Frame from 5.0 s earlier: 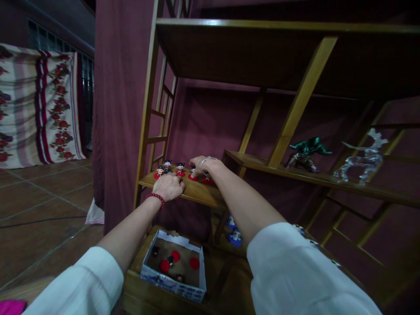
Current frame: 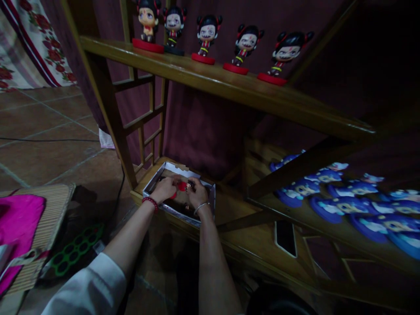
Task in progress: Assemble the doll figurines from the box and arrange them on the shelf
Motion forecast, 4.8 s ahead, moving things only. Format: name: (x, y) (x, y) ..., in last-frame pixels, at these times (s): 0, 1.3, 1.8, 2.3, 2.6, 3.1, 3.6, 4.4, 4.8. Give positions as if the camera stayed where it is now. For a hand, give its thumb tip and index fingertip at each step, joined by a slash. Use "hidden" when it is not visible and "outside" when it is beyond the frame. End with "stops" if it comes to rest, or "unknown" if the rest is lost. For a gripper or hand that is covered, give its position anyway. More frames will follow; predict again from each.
peach-faced doll figurine with black hair buns: (191, 186) (193, 188) (191, 188) (194, 187) (199, 183) (197, 179) stops
round red figurine base: hidden hidden hidden hidden (181, 181) (179, 178) (178, 181) (172, 178) (179, 181)
left hand: (176, 186)/(181, 181) (171, 194)/(174, 191) (172, 195)/(176, 192) (175, 196)/(177, 188) (183, 186)/(186, 180) (179, 185)/(181, 175) (177, 178)/(179, 175) (172, 175)/(172, 176) (176, 180)/(178, 177)
right hand: (189, 187)/(187, 180) (189, 187)/(187, 181) (187, 187)/(186, 181) (190, 187)/(188, 181) (192, 184)/(194, 176) (192, 179)/(195, 172) stops

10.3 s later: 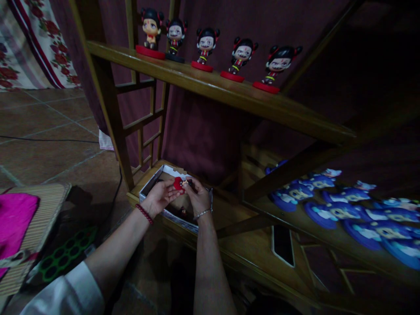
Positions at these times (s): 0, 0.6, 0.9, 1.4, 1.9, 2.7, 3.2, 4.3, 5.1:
right hand: (185, 184)/(186, 178) (184, 185)/(185, 179) (185, 185)/(185, 179) (183, 187)/(183, 180) (184, 187)/(184, 181) (184, 187)/(184, 181) (184, 187)/(185, 178) (186, 184)/(188, 174) (185, 183)/(196, 170)

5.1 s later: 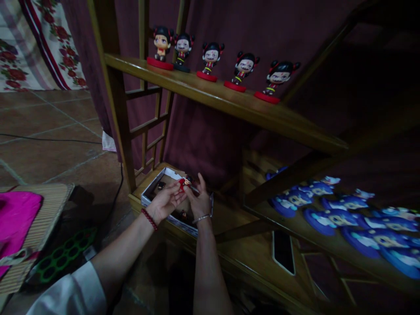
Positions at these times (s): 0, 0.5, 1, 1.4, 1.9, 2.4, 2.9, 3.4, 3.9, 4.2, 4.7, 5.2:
peach-faced doll figurine with black hair buns: (187, 181) (188, 181) (188, 190) (188, 197) (182, 201) (194, 174) (182, 127) (209, 24) (214, 37) (209, 55) (202, 62) (197, 63)
round red figurine base: (182, 186) (186, 188) (185, 196) (185, 203) (179, 210) (187, 190) (177, 153) hidden (211, 65) (204, 77) (198, 82) (194, 81)
left hand: (181, 186)/(182, 181) (183, 186)/(184, 183) (182, 194)/(181, 191) (181, 201)/(178, 195) (172, 207)/(171, 195) (168, 192)/(169, 171) (147, 156)/(148, 132) unknown
right hand: (187, 186)/(198, 174) (184, 189)/(189, 177) (183, 198)/(187, 186) (181, 208)/(186, 192) (169, 219)/(181, 190) (170, 203)/(182, 163) (151, 173)/(173, 111) (172, 79)/(199, 29) (192, 69)/(205, 37) (192, 80)/(206, 49) (189, 83)/(199, 66) (184, 80)/(193, 66)

